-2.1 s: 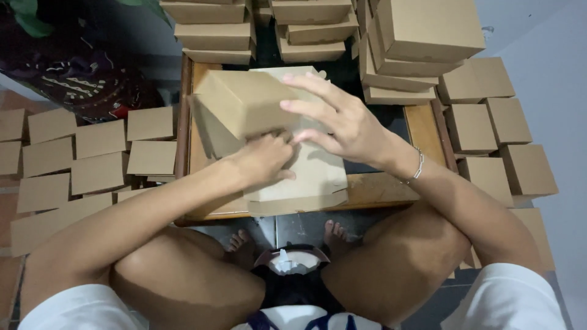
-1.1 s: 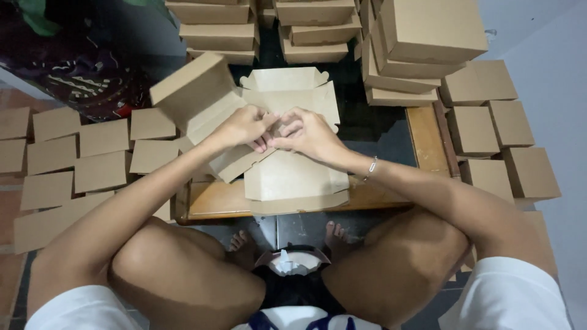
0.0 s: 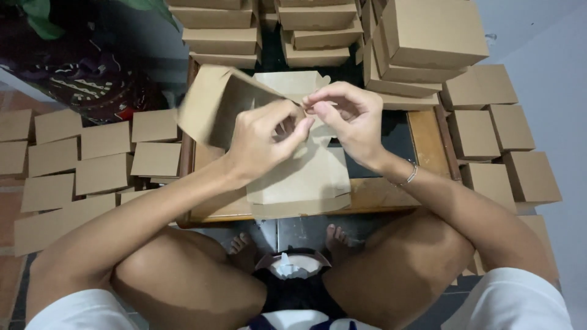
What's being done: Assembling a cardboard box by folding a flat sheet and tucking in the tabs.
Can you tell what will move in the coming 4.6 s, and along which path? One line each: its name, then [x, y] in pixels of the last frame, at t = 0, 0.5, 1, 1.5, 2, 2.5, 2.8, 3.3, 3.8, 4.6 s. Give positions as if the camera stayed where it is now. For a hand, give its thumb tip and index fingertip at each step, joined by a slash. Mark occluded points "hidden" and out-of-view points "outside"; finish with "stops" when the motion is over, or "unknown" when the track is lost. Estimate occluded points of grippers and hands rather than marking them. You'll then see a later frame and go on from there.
brown cardboard clamshell box: [234, 110] [270, 105] [274, 106] [260, 109] [262, 104] [261, 107] [261, 110] [260, 114] stops
left hand: [309, 120]/[298, 128] [315, 119]/[315, 130] [317, 116]/[320, 119] [301, 107]/[305, 102] [308, 110]/[311, 106] [304, 111]/[312, 110] [304, 111]/[310, 108] [301, 108]/[308, 106] [299, 107]/[301, 99] [303, 109]/[308, 103]
right hand: [314, 102]/[312, 97] [307, 102]/[308, 96] [325, 92]/[321, 95] [310, 106]/[303, 107] [318, 99]/[310, 101] [318, 99]/[314, 93] [318, 101]/[311, 94] [316, 100]/[309, 95] [307, 95]/[304, 92] [310, 94]/[307, 89]

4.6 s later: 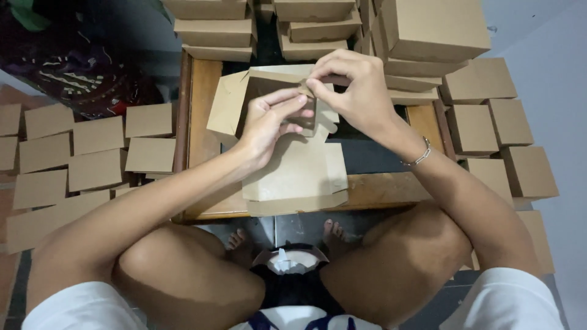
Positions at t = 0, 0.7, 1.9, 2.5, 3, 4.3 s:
left hand: [303, 100]/[309, 94] [304, 102]/[307, 95] [303, 98]/[303, 93] [302, 98]/[300, 88] [295, 93]/[308, 96] [289, 73]/[294, 102]
right hand: [311, 84]/[308, 79] [316, 92]/[315, 89] [314, 90]/[310, 96] [316, 94]/[308, 95] [311, 98]/[311, 89] [300, 111]/[302, 76]

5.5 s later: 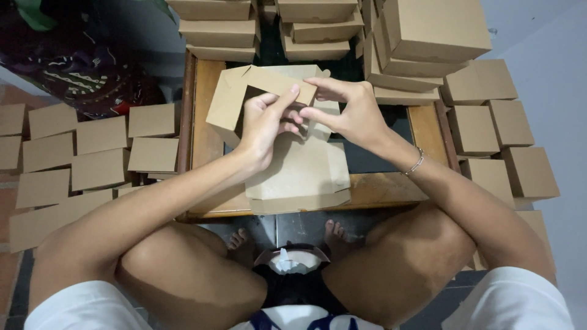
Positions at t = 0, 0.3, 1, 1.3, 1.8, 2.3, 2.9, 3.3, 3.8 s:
brown cardboard clamshell box: [260, 105] [262, 107] [271, 102] [280, 89] [272, 89] [276, 86] [270, 105] stops
left hand: [297, 86]/[297, 104] [299, 90]/[300, 107] [295, 79]/[310, 88] [321, 111]/[327, 103] [313, 113]/[287, 59] [294, 90]/[295, 84] [297, 86]/[295, 85] stops
right hand: [305, 111]/[308, 81] [307, 106]/[309, 82] [313, 91]/[317, 71] [343, 59]/[334, 59] [327, 80]/[321, 61] [301, 100]/[314, 87] [316, 87]/[313, 81] [314, 85]/[309, 85] [316, 81]/[315, 79]

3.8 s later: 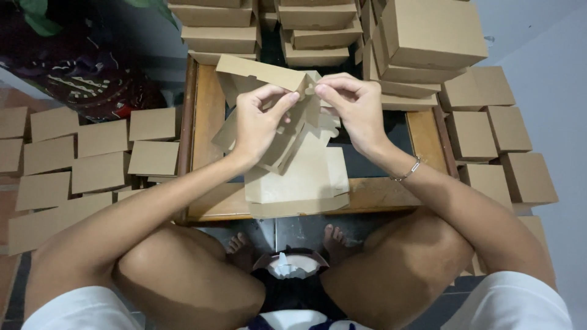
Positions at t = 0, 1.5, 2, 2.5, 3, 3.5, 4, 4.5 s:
brown cardboard clamshell box: [271, 110] [258, 114] [260, 114] [271, 110] [287, 114] [280, 91] [297, 105] [305, 97]
left hand: [297, 94]/[298, 94] [298, 105]/[297, 98] [298, 108]/[298, 103] [298, 104]/[296, 95] [298, 93]/[302, 92] [313, 102]/[312, 105] [314, 117]/[319, 110] [315, 115]/[315, 106]
right hand: [317, 87]/[316, 85] [309, 105]/[310, 101] [302, 109]/[303, 106] [299, 105]/[311, 91] [301, 106]/[316, 98] [305, 107]/[315, 106] [318, 138]/[332, 50] [311, 125]/[354, 35]

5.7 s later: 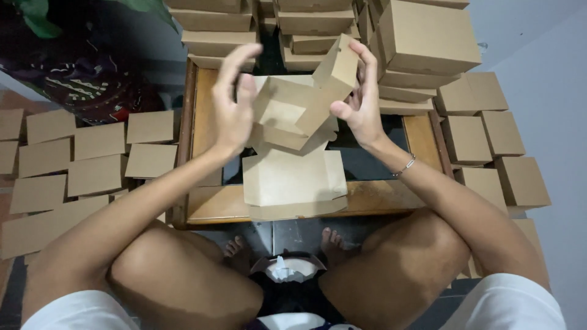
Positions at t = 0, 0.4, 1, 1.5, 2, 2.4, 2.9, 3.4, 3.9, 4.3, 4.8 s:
brown cardboard clamshell box: [303, 101] [309, 92] [295, 110] [301, 108] [303, 113] [305, 113] [307, 111] [299, 118] [298, 119] [301, 119] [292, 104]
left hand: [250, 77]/[262, 49] [250, 99]/[240, 57] [298, 130]/[283, 69] [301, 127]/[304, 81] [302, 131]/[307, 93] [302, 131]/[304, 96] [307, 135]/[305, 106] [281, 82]/[275, 68] [282, 90]/[279, 78] [276, 79]/[275, 70] [269, 80]/[268, 55]
right hand: [331, 107]/[352, 44] [351, 94]/[370, 39] [311, 139]/[313, 67] [315, 144]/[313, 66] [320, 143]/[313, 67] [327, 142]/[320, 63] [326, 139]/[318, 67] [313, 162]/[304, 75] [315, 165]/[306, 73] [326, 158]/[307, 69] [336, 76]/[320, 58]

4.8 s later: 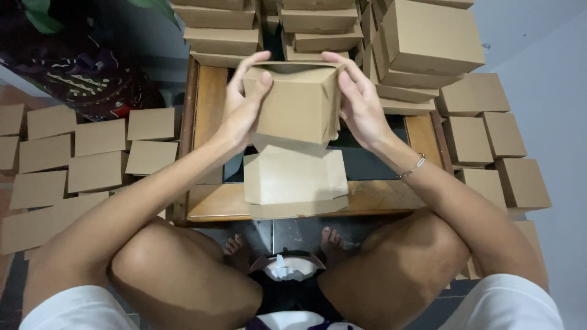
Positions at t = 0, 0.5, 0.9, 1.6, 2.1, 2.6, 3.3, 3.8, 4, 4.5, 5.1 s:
brown cardboard clamshell box: [293, 104] [292, 89] [298, 75] [294, 84] [299, 89] [306, 87] [307, 76] [297, 81] [301, 84] [293, 91] [280, 96]
left hand: [271, 78]/[270, 54] [283, 89]/[247, 39] [289, 94]/[273, 59] [298, 102]/[276, 70] [305, 111]/[280, 50] [295, 116]/[284, 80] [297, 106]/[267, 49] [296, 109]/[278, 79] [297, 112]/[281, 80] [290, 110]/[286, 77] [302, 117]/[312, 91]
right hand: [338, 75]/[322, 57] [322, 100]/[327, 57] [326, 92]/[338, 53] [301, 114]/[317, 59] [307, 107]/[326, 50] [311, 102]/[322, 53] [320, 92]/[355, 33] [310, 103]/[325, 54] [308, 106]/[329, 49] [304, 119]/[310, 66] [294, 121]/[303, 82]

